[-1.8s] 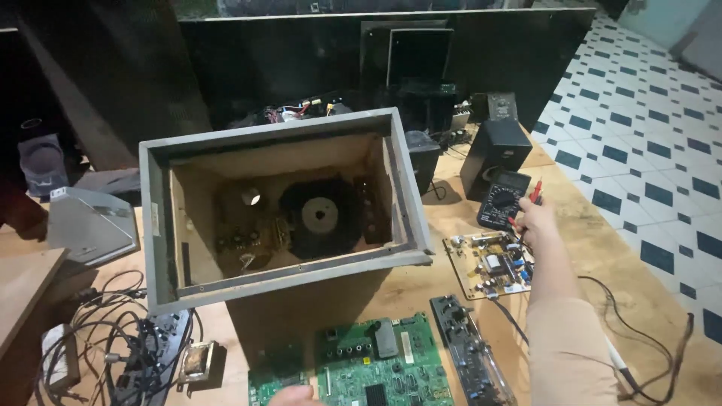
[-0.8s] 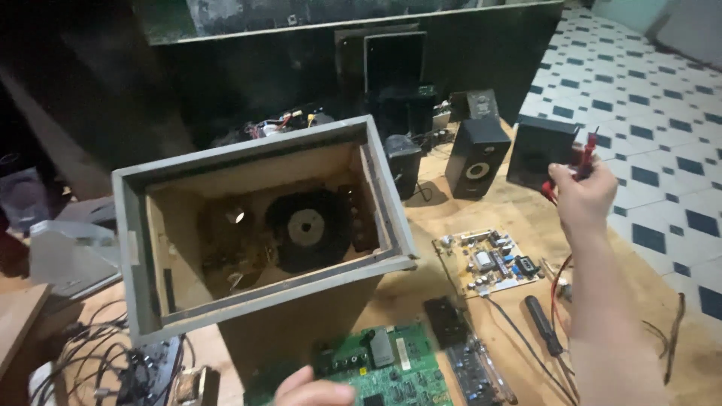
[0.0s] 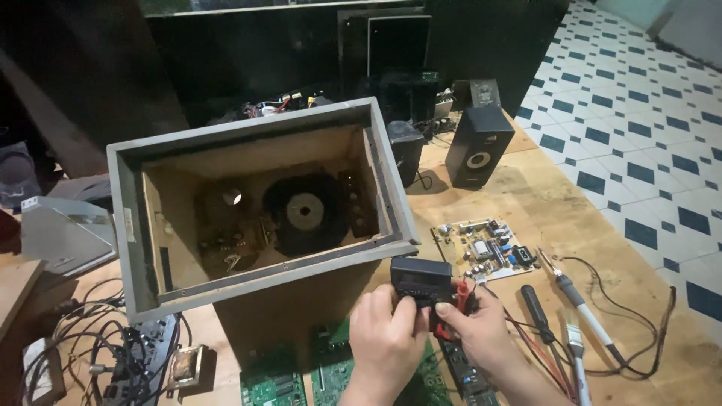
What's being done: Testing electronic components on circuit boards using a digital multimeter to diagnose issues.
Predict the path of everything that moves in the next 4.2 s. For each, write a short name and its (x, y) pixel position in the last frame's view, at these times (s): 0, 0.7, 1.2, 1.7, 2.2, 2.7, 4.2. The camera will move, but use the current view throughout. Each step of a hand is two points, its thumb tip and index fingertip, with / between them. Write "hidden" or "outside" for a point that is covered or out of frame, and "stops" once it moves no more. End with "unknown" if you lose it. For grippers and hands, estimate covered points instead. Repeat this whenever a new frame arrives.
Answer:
left hand: (422, 303)/(404, 313) (422, 307)/(405, 326) (422, 305)/(404, 325) (421, 304)/(409, 315) (417, 304)/(416, 303) stops

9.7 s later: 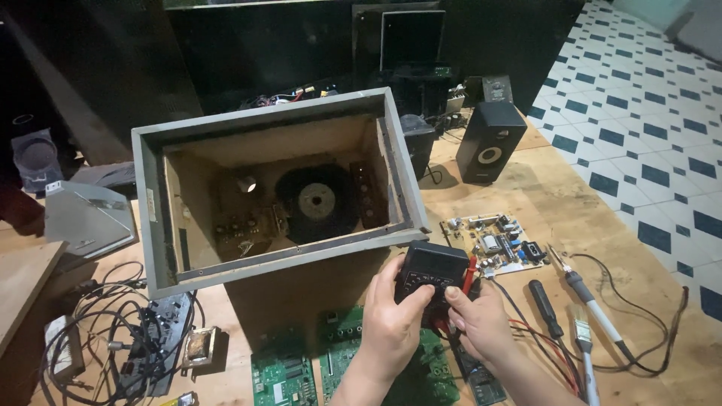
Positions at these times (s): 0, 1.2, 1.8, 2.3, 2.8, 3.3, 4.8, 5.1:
left hand: (425, 290)/(428, 284) (425, 297)/(431, 291) (433, 299)/(423, 293) (428, 297)/(420, 294) stops
right hand: (447, 286)/(448, 282) (443, 290)/(441, 282) (445, 293)/(449, 294) (442, 293)/(445, 289) (440, 293)/(442, 292) stops

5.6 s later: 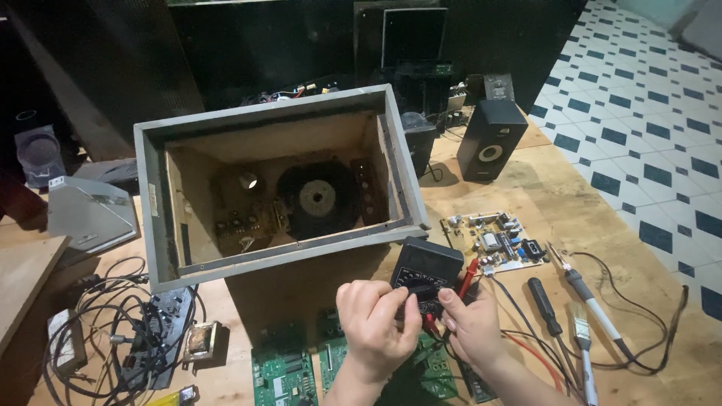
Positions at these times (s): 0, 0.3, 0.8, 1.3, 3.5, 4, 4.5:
black digital multimeter: (424, 280) (434, 276) (476, 252) (497, 228) (496, 181) stops
red and black test probes: (469, 279) (482, 270) (531, 249) (548, 227) (541, 181) (646, 178) (624, 282)
left hand: (413, 294)/(406, 297) (397, 289)/(393, 292) (375, 299)/(375, 299) (345, 360)/(342, 348) unknown
right hand: (440, 289)/(444, 285) (453, 282)/(458, 282) (502, 251)/(512, 244) (520, 227)/(528, 227) (529, 183)/(528, 179) (631, 176)/(620, 174) (640, 285)/(609, 274)

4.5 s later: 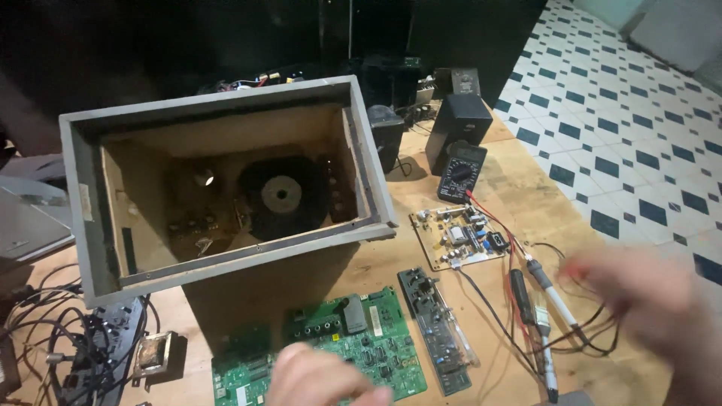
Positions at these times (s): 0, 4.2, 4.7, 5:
black digital multimeter: (461, 174) (466, 169) (465, 165) (473, 156)
right hand: (594, 275)/(566, 265) (480, 179)/(484, 168) (477, 176)/(481, 162) (486, 171)/(492, 154)

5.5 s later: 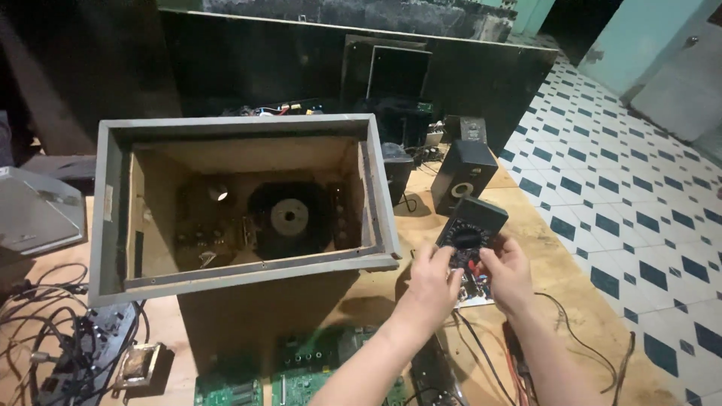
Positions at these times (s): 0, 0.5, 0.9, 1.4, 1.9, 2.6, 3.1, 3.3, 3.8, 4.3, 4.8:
black digital multimeter: (469, 232) (451, 248) (450, 247) (448, 248) (445, 250) (444, 251) (443, 255) (445, 257) (444, 262) stops
left hand: (460, 271)/(452, 251) (447, 259)/(438, 262) (447, 253)/(438, 259) (447, 260)/(440, 259) (439, 262)/(433, 263) (430, 266)/(437, 258) (430, 273)/(435, 263) (428, 277)/(436, 266) (435, 268)/(427, 262) (429, 268)/(431, 288) (429, 279)/(432, 279)
right hand: (483, 249)/(484, 237) (458, 271)/(463, 253) (459, 270)/(462, 252) (457, 274)/(460, 254) (449, 281)/(457, 255) (446, 281)/(457, 259) (446, 285)/(453, 260) (445, 287)/(453, 261) (439, 291)/(441, 264) stops

